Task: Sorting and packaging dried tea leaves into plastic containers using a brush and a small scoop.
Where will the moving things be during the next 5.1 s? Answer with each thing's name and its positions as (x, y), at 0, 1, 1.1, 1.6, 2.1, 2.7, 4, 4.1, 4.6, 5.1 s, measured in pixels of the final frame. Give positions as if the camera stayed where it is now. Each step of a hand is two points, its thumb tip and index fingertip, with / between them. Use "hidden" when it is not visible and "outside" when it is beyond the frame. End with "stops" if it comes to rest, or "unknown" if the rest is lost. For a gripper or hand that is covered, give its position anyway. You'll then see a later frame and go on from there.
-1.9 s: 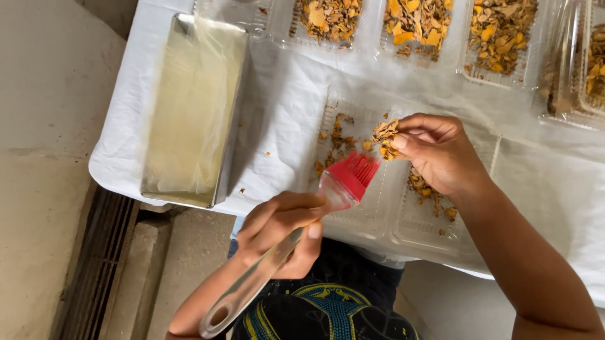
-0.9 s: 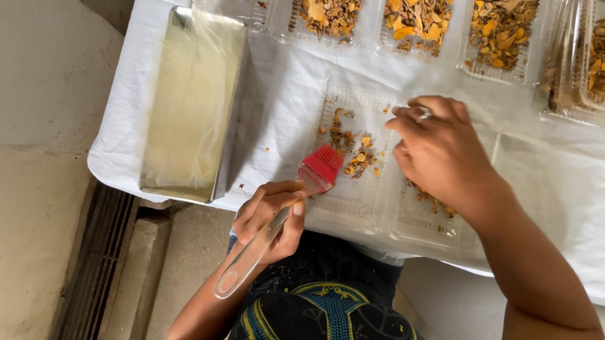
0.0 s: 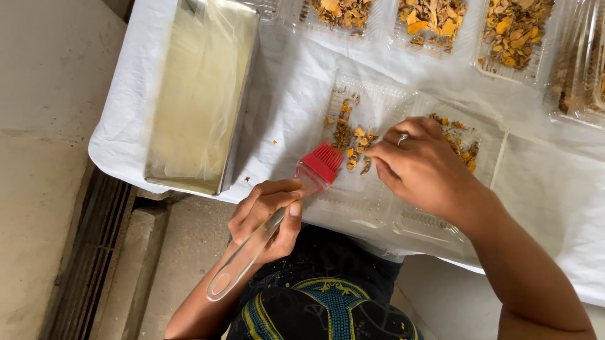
red silicone brush with clear handle: (281, 213) (265, 226) (266, 225) (266, 224) (269, 229) (291, 217) (299, 205) stops
left hand: (294, 204)/(297, 198) (282, 212)/(287, 206) (283, 213)/(288, 207) (285, 209)/(287, 204) (288, 215)/(292, 210) (306, 205)/(309, 199) (313, 195)/(314, 189) stops
right hand: (377, 161)/(369, 153) (386, 146)/(380, 145) (385, 143)/(375, 141) (387, 151)/(377, 152) (375, 193)/(366, 191) (375, 191)/(358, 181) (362, 204)/(367, 198) (366, 203)/(369, 197) (374, 197)/(378, 198) (379, 186)/(378, 174)

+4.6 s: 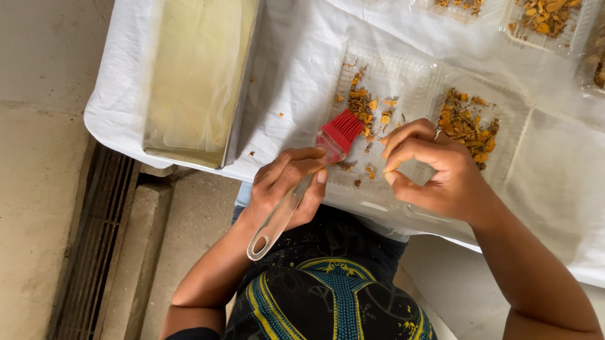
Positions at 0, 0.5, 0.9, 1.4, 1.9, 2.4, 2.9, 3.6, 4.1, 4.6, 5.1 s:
red silicone brush with clear handle: (306, 181) (306, 180) (306, 180) (306, 179) (291, 198) (330, 158) (357, 121) (307, 143) (242, 190) (252, 190) (311, 204)
pinch of dried orange-brown leaves: hidden hidden hidden hidden hidden hidden hidden (371, 89) (350, 108) (351, 116) (418, 116)
left hand: (321, 171)/(324, 164) (320, 168)/(323, 163) (321, 169)/(324, 164) (321, 169)/(324, 164) (308, 192)/(308, 181) (361, 157)/(346, 175) (379, 116)/(375, 115) (331, 133)/(334, 152) (254, 186)/(262, 180) (269, 184)/(274, 180) (326, 197)/(334, 187)
right hand: (385, 175)/(389, 175) (390, 163)/(390, 150) (367, 181)/(378, 180) (389, 181)/(391, 182) (469, 235)/(458, 212) (416, 149)/(410, 145) (437, 152)/(422, 142) (416, 134)/(406, 120) (352, 128)/(352, 97) (371, 120)/(357, 112) (423, 124)/(420, 110)

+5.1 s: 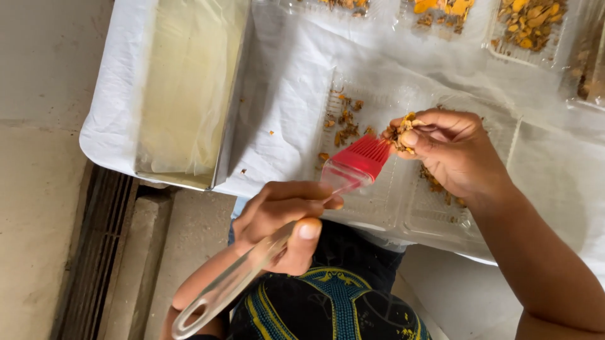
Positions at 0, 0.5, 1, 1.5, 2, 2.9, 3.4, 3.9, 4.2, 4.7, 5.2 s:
red silicone brush with clear handle: (293, 227) (304, 207) (279, 210) (312, 148) (304, 160) (335, 133) (345, 126) (236, 200) (228, 196) (231, 195) (232, 192)
pinch of dried orange-brown leaves: (403, 133) (413, 136) (448, 156) hidden hidden hidden hidden hidden hidden hidden hidden
pinch of dried orange-brown leaves: hidden hidden hidden hidden hidden (358, 96) (358, 96) (358, 96) (358, 96) (351, 111) (357, 99)
left hand: (307, 220)/(317, 210) (319, 200)/(324, 196) (292, 203)/(300, 201) (338, 144)/(339, 147) (332, 156)/(331, 160) (357, 153)/(344, 139) (377, 125)/(362, 134) (262, 190)/(267, 188) (251, 189)/(254, 185) (253, 187)/(254, 186) (253, 183)/(257, 184)
right hand: (409, 139)/(406, 126) (417, 143)/(411, 132) (474, 164)/(463, 147) (429, 154)/(406, 135) (429, 152)/(405, 133) (417, 155)/(398, 139) (411, 156)/(397, 140) (338, 144)/(355, 68) (342, 133)/(360, 89) (347, 122)/(355, 104) (348, 120)/(355, 70)

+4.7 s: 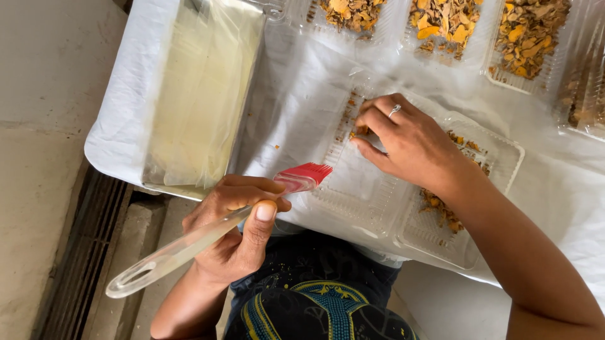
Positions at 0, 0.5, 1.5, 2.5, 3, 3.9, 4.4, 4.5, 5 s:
red silicone brush with clear handle: (246, 212) (247, 209) (249, 213) (318, 217) (290, 209) (253, 200) (254, 205) stops
pinch of dried orange-brown leaves: (360, 131) (366, 120) (356, 133) (410, 142) (462, 176) hidden hidden hidden hidden
left hand: (267, 205)/(268, 203) (268, 202)/(270, 201) (272, 204)/(274, 204) (337, 213)/(341, 205) (301, 208)/(303, 194) (265, 197)/(271, 191) (267, 203)/(272, 199) stops
right hand: (353, 140)/(362, 123) (354, 137)/(362, 90) (351, 147)/(364, 113) (413, 141)/(409, 131) (464, 183)/(458, 171) (378, 136)/(376, 138) (356, 149)/(355, 119) (354, 147)/(354, 120) (360, 131)/(367, 137)

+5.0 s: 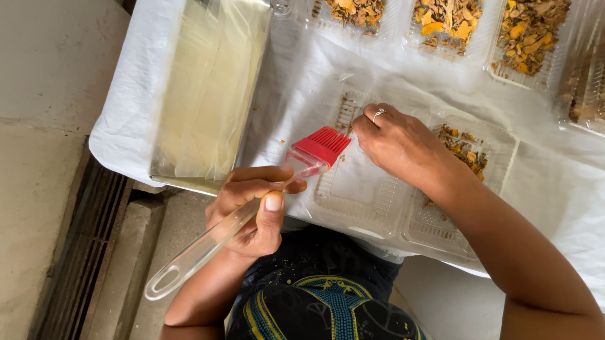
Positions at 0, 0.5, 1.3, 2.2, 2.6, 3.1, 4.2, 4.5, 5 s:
red silicone brush with clear handle: (264, 198) (322, 202) (350, 175) (333, 181) (337, 172) (323, 157) stops
small clear plastic bag: (541, 198) (541, 198) (541, 198) (541, 198) (541, 198) (541, 198) (530, 196) (492, 182) (457, 197)
pinch of dried orange-brown leaves: (355, 127) (398, 131) hidden hidden hidden hidden hidden hidden hidden
left hand: (279, 195)/(282, 192) (344, 195)/(347, 192) (331, 184)/(369, 171) (327, 187)/(353, 177) (331, 175)/(354, 167) (310, 201)/(329, 184) (450, 246)/(451, 235) (483, 233)/(466, 173) (461, 199)/(418, 202)
right hand: (363, 127)/(370, 133) (406, 127)/(397, 127) (485, 197)/(490, 178) (407, 174)/(413, 174) (469, 193)/(475, 189) (458, 160)/(462, 162) (461, 239)/(563, 116) (466, 138)/(564, 116) (401, 204)/(470, 150)

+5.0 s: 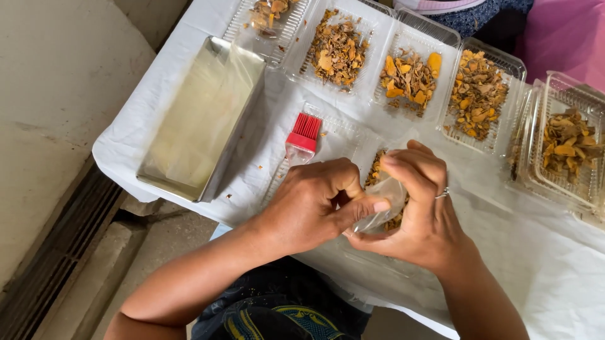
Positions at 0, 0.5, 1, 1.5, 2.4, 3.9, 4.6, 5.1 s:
small clear plastic bag: (380, 203) (371, 203) (400, 89) (390, 70) (381, 48) (348, 34) (400, 142) (410, 145)
handful of dried orange-brown leaves: hidden hidden hidden (345, 67) (363, 31) hidden hidden hidden
left hand: (382, 203)/(350, 206) (347, 195)/(370, 184) (309, 58)/(327, 53) (329, 78)/(346, 54) (353, 12)/(359, 33) outside (324, 73)/(353, 56) (328, 79)/(337, 84)
right hand: (346, 217)/(390, 165) (337, 203)/(384, 161) (376, 125)/(411, 34) (369, 83)/(383, 22) (356, 68)/(384, 3) (333, 64)/outside (366, 178)/(417, 85) (380, 177)/(428, 93)

